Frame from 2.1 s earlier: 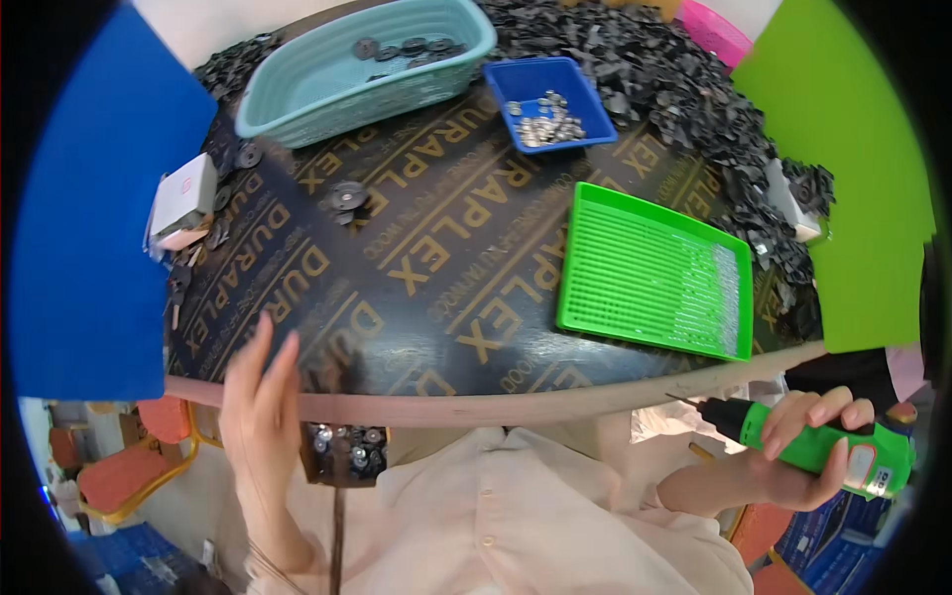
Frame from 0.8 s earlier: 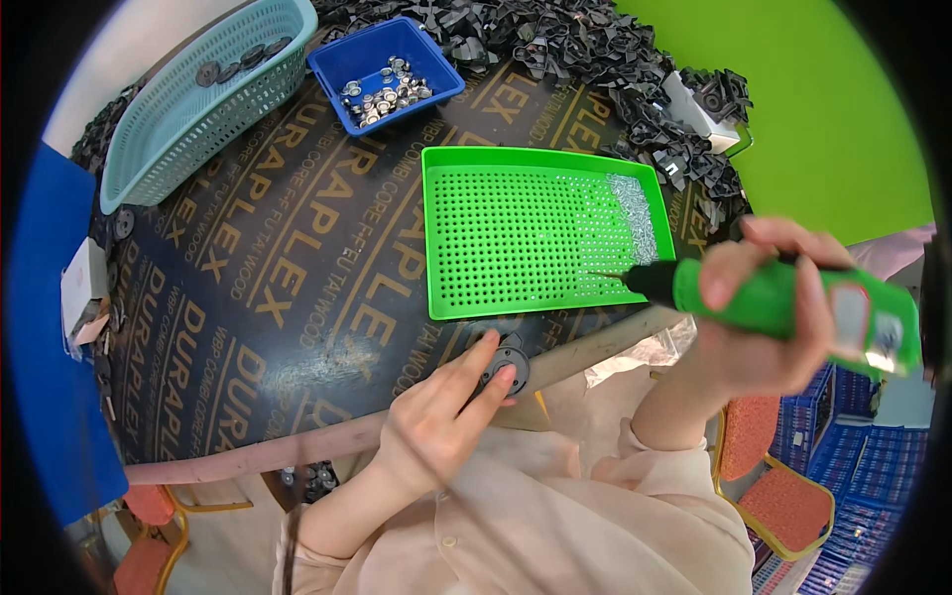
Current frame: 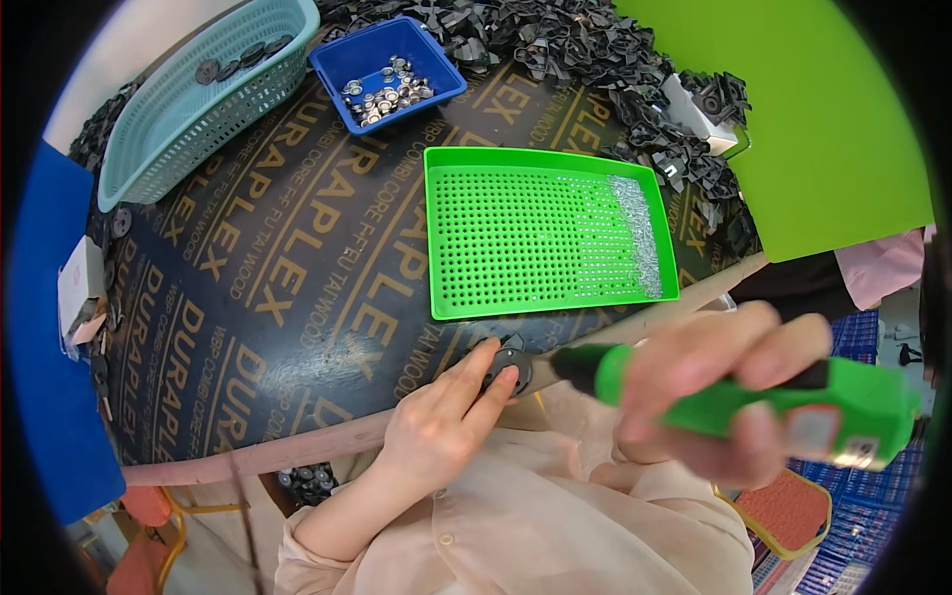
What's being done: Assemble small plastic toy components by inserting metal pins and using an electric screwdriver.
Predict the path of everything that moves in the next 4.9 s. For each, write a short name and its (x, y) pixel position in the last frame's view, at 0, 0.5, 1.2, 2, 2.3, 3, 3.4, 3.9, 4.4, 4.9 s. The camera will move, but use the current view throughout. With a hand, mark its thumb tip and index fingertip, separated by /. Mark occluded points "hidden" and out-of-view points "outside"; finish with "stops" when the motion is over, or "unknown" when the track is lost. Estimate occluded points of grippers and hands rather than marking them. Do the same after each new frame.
green electric screwdriver: (744, 399) (762, 274) (735, 434) (775, 313) (779, 292) (760, 266) (726, 411) (720, 443) (784, 311) (785, 232)
round black toy assembly: (509, 370) (510, 370) (512, 369) (511, 369) (513, 373) (511, 372) (510, 370) (513, 373) (499, 372) (489, 385)
left hand: (497, 397)/(503, 368) (501, 396)/(505, 369) (495, 396)/(508, 367) (475, 400)/(509, 368) (494, 404)/(514, 373) (510, 404)/(517, 373) (504, 400)/(516, 370) (508, 404)/(513, 375) (491, 391)/(504, 366) (489, 395)/(424, 310)
right hand: (757, 408)/(769, 351) (756, 234)/(749, 208) (715, 466)/(737, 414) (805, 299)/(792, 246) (801, 265)/(788, 228) (747, 226)/(743, 204) (750, 443)/(764, 380) (651, 465)/(676, 413) (808, 315)/(814, 243) (775, 230)/(795, 211)

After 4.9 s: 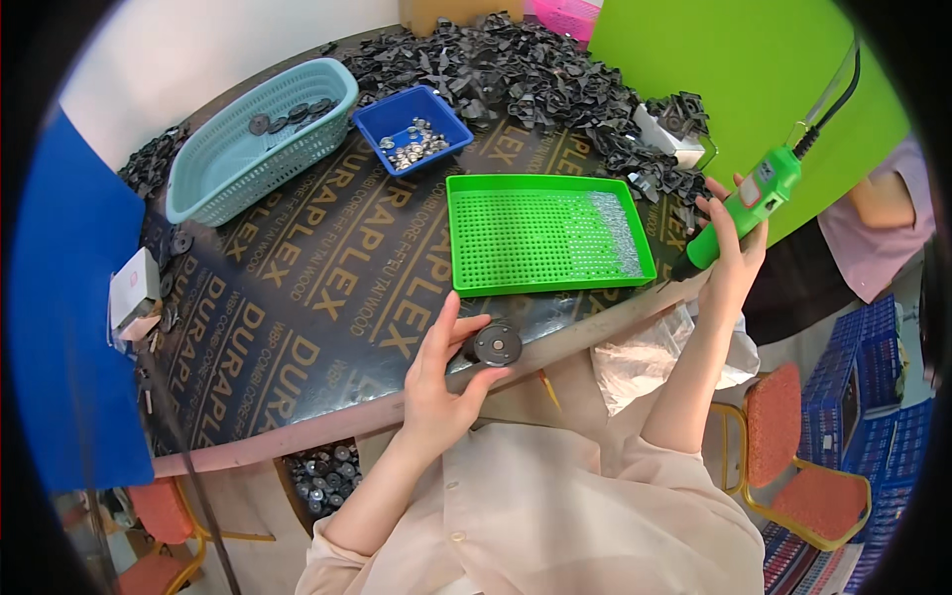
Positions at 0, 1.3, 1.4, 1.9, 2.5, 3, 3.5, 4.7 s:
green electric screwdriver: (744, 208) (699, 141) stops
light blue plastic basket: (262, 140) (262, 140) (262, 140) (262, 147) (196, 181) (192, 146) (170, 161) (174, 178)
pink perforated basket: hidden (839, 224) (839, 224) (839, 224) (839, 224) (839, 224) hidden (391, 144)
left hand: (502, 371)/(445, 291) (300, 145)/(278, 122) (291, 141)/(268, 117) (172, 206)/(176, 216) (94, 260)/(93, 228) (96, 287)/(97, 245) (86, 305)/(75, 267) (224, 273)/outside
right hand: (717, 200)/(737, 182) (679, 259)/(692, 250) (680, 260)/(692, 251) (681, 263)/(694, 255) (697, 256)/(696, 248) (693, 253)/(692, 246) (691, 255)/(691, 248) (493, 132)/(399, 234)

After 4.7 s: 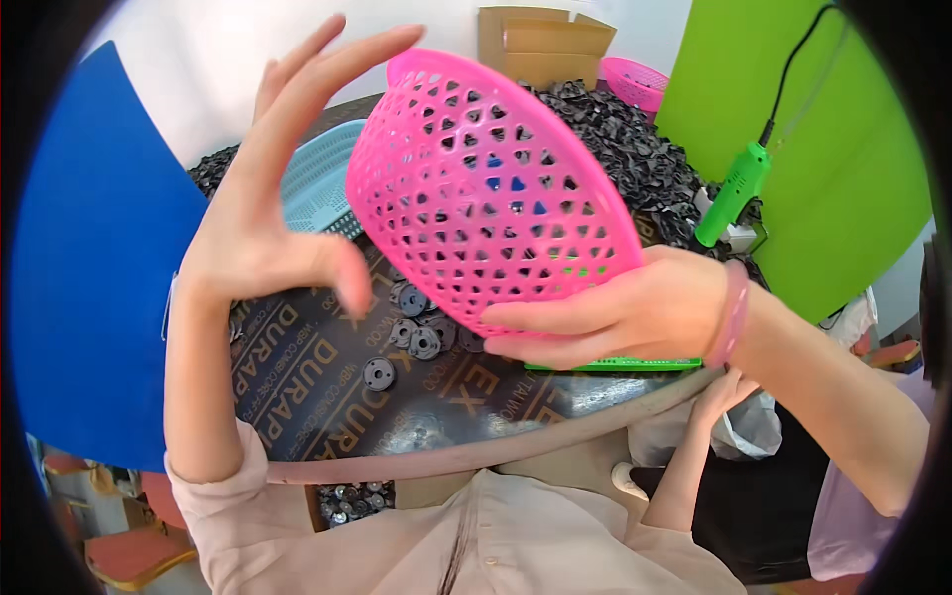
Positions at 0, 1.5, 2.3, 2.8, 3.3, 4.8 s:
pink perforated basket: (488, 201) outside hidden hidden hidden hidden
handful of black plastic discs: hidden (407, 304) (441, 291) (435, 289) (437, 282) (320, 194)
left hand: (365, 334)/(395, 42) (280, 19)/outside (443, 273)/(418, 246) (426, 266)/(430, 256) (428, 260)/(428, 252) (366, 274)/(347, 253)
right hand: (605, 230)/(508, 309) (754, 359)/(769, 357) (451, 262)/(466, 240) (442, 256)/(450, 246) (445, 248)/(449, 251) (423, 169)/(438, 150)

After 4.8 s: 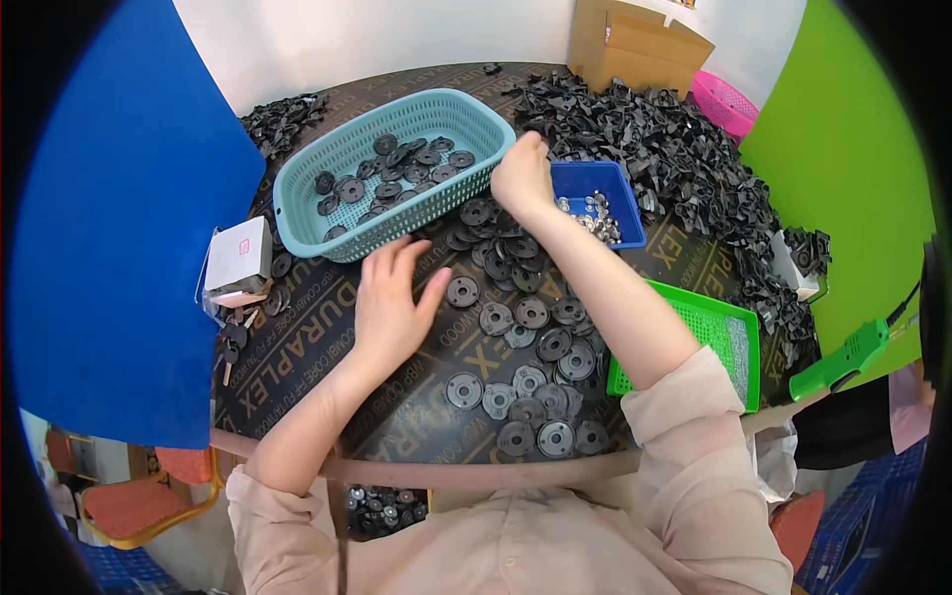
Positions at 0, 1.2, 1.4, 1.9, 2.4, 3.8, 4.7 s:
light blue plastic basket: (393, 174) (393, 174) (393, 174) (393, 174) (401, 176) (413, 176) (413, 176)
green perforated screw tray: (696, 342) (696, 342) (696, 342) (696, 342) (696, 342) (700, 359) (703, 363)
handful of black plastic discs: (495, 245) (498, 254) (495, 249) (386, 107) (396, 170) stops
left hand: (433, 274)/(412, 247) (491, 228)/(486, 227) (494, 227)/(489, 223) (364, 59)/(369, 72) (398, 232)/(383, 192) (522, 347)/(512, 291) (554, 464)/(562, 359)
right hand: (498, 163)/(515, 144) (507, 225)/(496, 232) (509, 221)/(501, 225) (408, 50)/(415, 53) (614, 248)/(618, 232) (684, 402)/(697, 386) (698, 417)/(703, 410)

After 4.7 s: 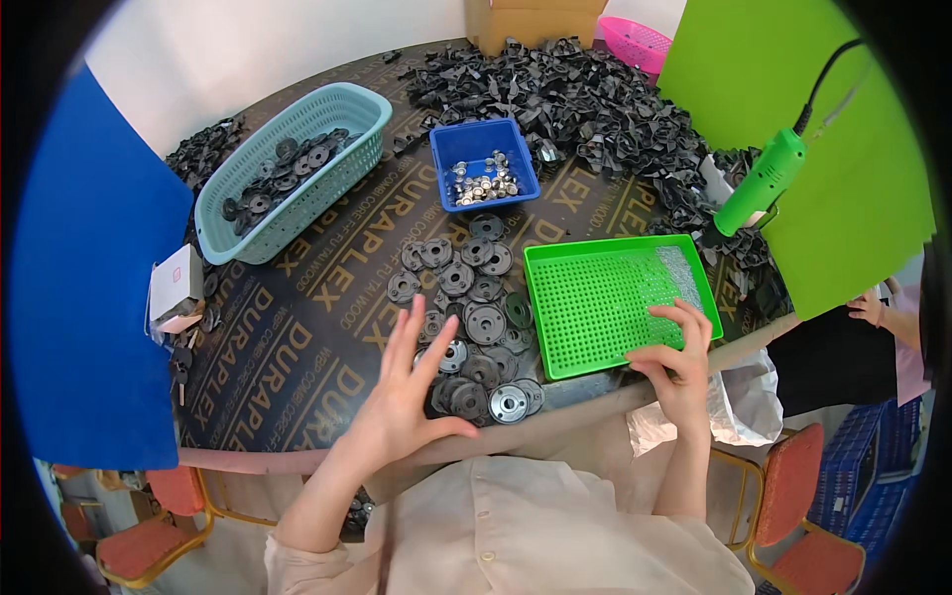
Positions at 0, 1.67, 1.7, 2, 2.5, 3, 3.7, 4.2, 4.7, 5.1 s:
black plastic disc with center hole: hidden (479, 349) (479, 348) (475, 333) (472, 330) (460, 312) (460, 327) (451, 316) stops
silver metal pin: hidden hidden hidden (480, 180) hidden hidden (460, 322) stops
left hand: (473, 433)/(453, 321) (462, 347)/(457, 343) (463, 343)/(458, 341) (459, 325)/(456, 331) (456, 332)/(463, 324) (437, 308)/(449, 311) (435, 310)/(455, 321) (425, 300)/(447, 308) (440, 317)/(446, 313) (434, 305)/(454, 311)
right hand: (638, 366)/(640, 357) (482, 199)/(481, 187) (480, 197)/(481, 186) (487, 177)/(498, 169) (479, 343)/(480, 337) (484, 308)/(485, 298) (479, 314)/(478, 299) (571, 166)/(554, 145) (567, 206)/(583, 180) (588, 213)/(593, 195)

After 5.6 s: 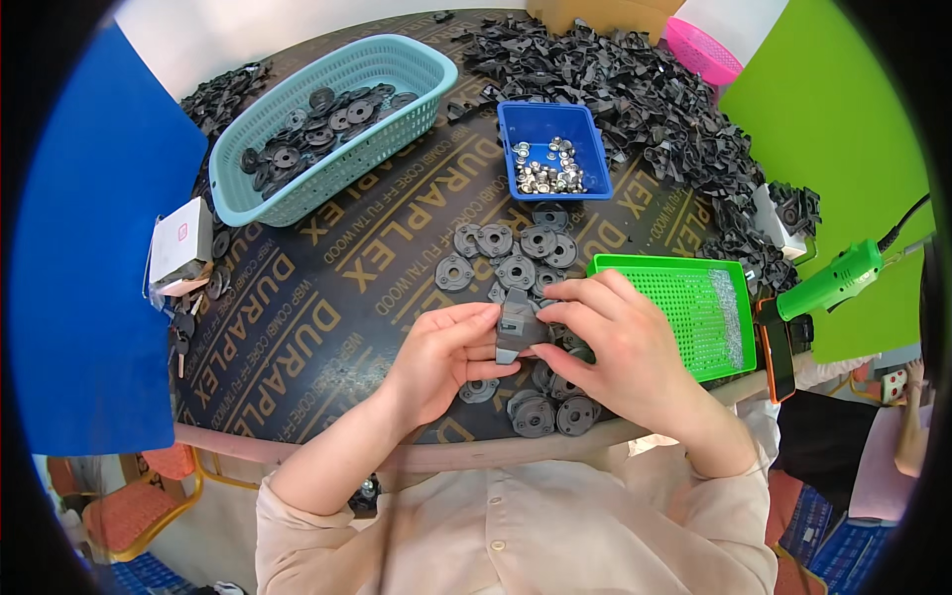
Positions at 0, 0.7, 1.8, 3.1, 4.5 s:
left hand: (487, 307)/(513, 311) (493, 311)/(519, 318) (485, 311)/(500, 316) (493, 316)/(514, 317) (393, 328)/(395, 295)
right hand: (550, 351)/(552, 317) (555, 346)/(557, 314) (542, 350)/(541, 317) (565, 331)/(564, 297) (532, 187)/(529, 175)

